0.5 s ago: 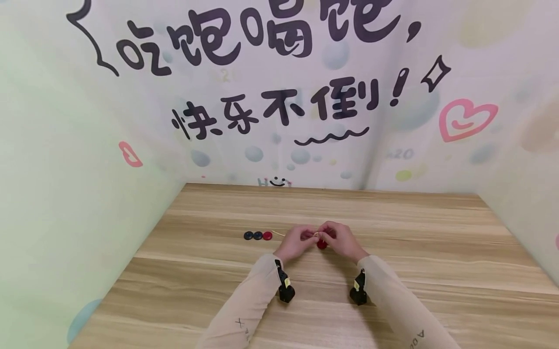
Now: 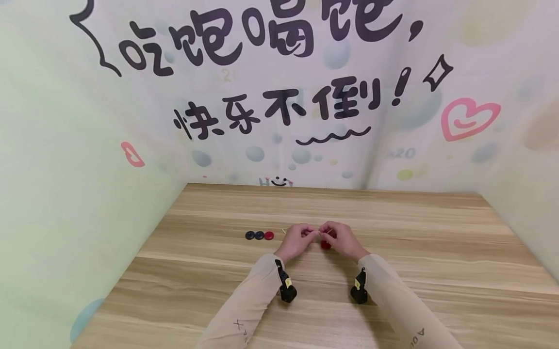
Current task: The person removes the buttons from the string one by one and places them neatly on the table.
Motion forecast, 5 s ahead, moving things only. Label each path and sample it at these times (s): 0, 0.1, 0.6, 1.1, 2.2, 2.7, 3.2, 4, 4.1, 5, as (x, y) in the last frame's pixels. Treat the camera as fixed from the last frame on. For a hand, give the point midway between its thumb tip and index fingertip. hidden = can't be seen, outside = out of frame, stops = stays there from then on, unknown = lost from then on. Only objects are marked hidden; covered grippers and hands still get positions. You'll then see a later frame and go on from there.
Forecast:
yellow string: (316, 235) (316, 235) (312, 246) (315, 242) (310, 247) (309, 246) (309, 245) (305, 248) (304, 251) (316, 236)
red button: (326, 244) (326, 244) (326, 244) (324, 243) (324, 238) (320, 237) (321, 239) (323, 240) (323, 237) (318, 235)
right hand: (319, 234) (320, 235) (321, 235) (320, 235) (319, 241) (318, 242) (321, 246) (322, 242) (322, 240) (320, 235)

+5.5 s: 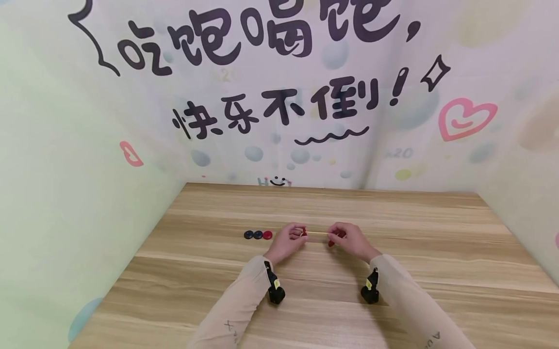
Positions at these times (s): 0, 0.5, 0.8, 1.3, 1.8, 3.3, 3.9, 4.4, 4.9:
yellow string: (314, 233) (310, 229) (309, 229) (306, 234) (307, 242) (308, 242) (307, 242) (322, 236) (293, 242)
red button: (304, 232) (286, 223) (277, 220) (259, 223) (239, 228) (239, 233) stops
red button: (331, 243) (343, 246) (345, 246) (347, 246) (347, 246) (346, 246) (343, 245) stops
left hand: (306, 232) (288, 224) (278, 221) (261, 224) (242, 229) (240, 233) (275, 227) (319, 233) (330, 237)
right hand: (326, 235) (338, 238) (341, 238) (342, 239) (343, 239) (342, 239) (337, 237) (333, 239) (333, 239)

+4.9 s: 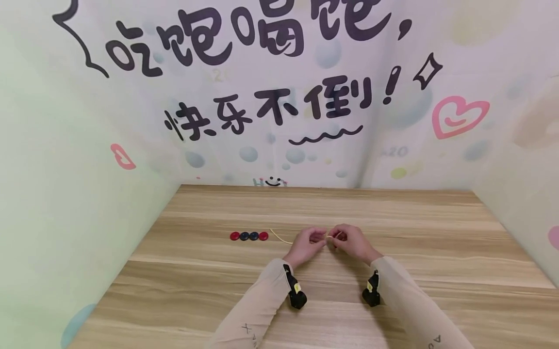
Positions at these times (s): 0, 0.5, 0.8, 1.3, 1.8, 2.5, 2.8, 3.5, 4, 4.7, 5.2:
yellow string: (288, 242) (290, 243) (290, 243) (289, 243) (286, 242) (290, 242) (291, 242) (319, 232) (320, 231) (332, 250) (338, 247)
red button: (336, 245) (336, 245) (331, 245) (329, 247) (331, 243) (327, 237) (324, 237) (299, 230) (278, 223) (257, 228) (227, 229)
left hand: (325, 237) (326, 242) (326, 240) (326, 239) (320, 241) (327, 238) (326, 239) (301, 231) (280, 225) (259, 230) (230, 229)
right hand: (328, 239) (332, 238) (334, 242) (334, 244) (333, 241) (327, 234) (325, 233) (341, 236) (361, 238) (374, 242) (385, 244)

